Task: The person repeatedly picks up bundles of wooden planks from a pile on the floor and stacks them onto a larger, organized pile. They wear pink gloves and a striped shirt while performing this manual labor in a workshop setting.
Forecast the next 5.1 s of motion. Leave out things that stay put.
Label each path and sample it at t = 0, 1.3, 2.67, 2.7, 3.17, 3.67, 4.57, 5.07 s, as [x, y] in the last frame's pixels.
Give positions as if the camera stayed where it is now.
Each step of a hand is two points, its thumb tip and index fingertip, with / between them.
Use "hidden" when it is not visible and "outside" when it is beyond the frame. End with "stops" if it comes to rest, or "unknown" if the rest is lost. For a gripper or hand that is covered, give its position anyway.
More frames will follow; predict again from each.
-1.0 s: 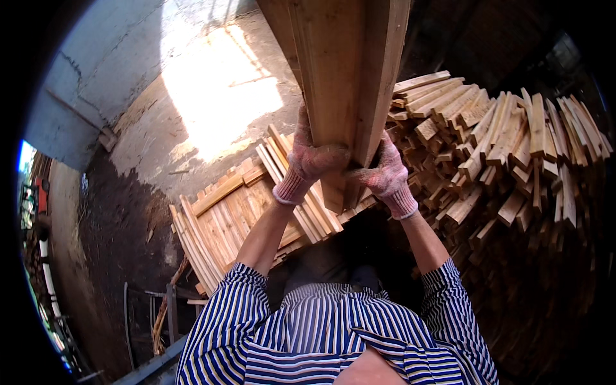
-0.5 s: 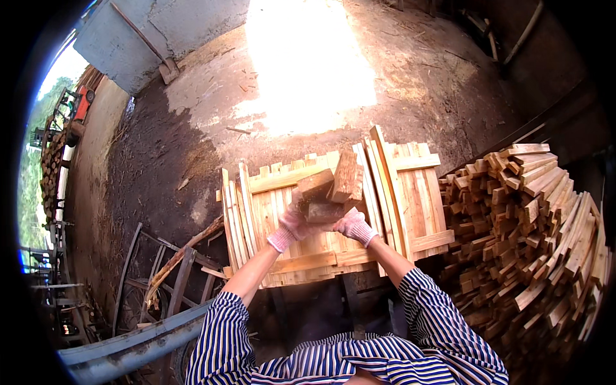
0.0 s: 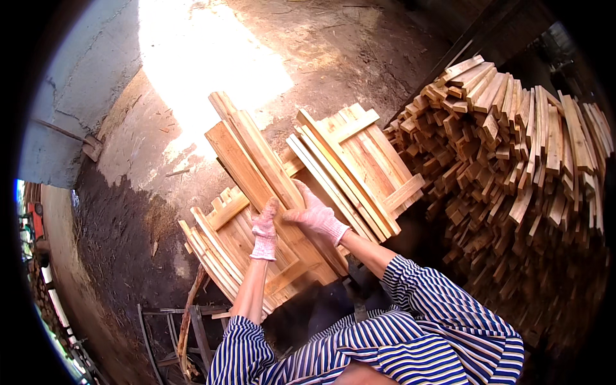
bundle of wooden planks: [271, 188] [324, 205] stops
bundle of thin wooden slats: hidden [297, 243] [362, 209] [356, 204] [481, 145] [492, 67] [507, 85] [517, 99]
left hand: [271, 203]/[264, 194] [286, 214]/[294, 221] [340, 176]/[354, 185] [351, 170]/[366, 180] [493, 158]/[483, 145] [512, 57]/[504, 47] unknown
right hand: [281, 219]/[291, 181] [364, 214]/[370, 204] [409, 244]/[410, 226] [411, 250]/[412, 229] [457, 251]/[474, 204] [578, 223]/[597, 212] unknown

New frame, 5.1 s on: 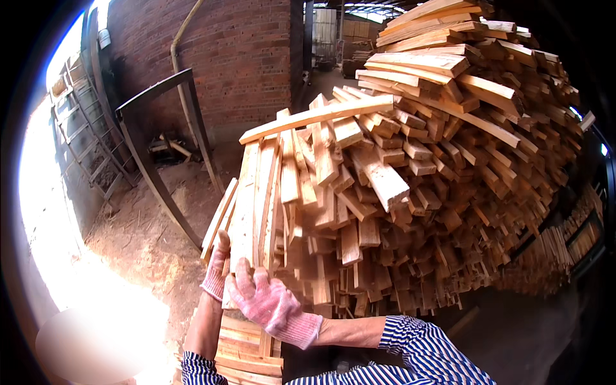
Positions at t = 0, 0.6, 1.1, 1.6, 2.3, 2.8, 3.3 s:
bundle of wide wooden planks: [252, 217] [285, 263] [275, 271] [273, 255] [271, 291] [158, 354] outside
narrow wooden plank: [318, 117] [236, 192] [230, 203] [327, 165] [327, 165] hidden hidden
left hand: [232, 234]/[245, 237] [269, 267]/[272, 266] [250, 263]/[262, 261] [253, 258]/[261, 259] [290, 371]/[253, 349] outside outside
right hand: [251, 288]/[236, 270] [282, 184]/[281, 159] [250, 212]/[264, 206] [287, 282]/[307, 259] [284, 331]/[278, 330] outside outside

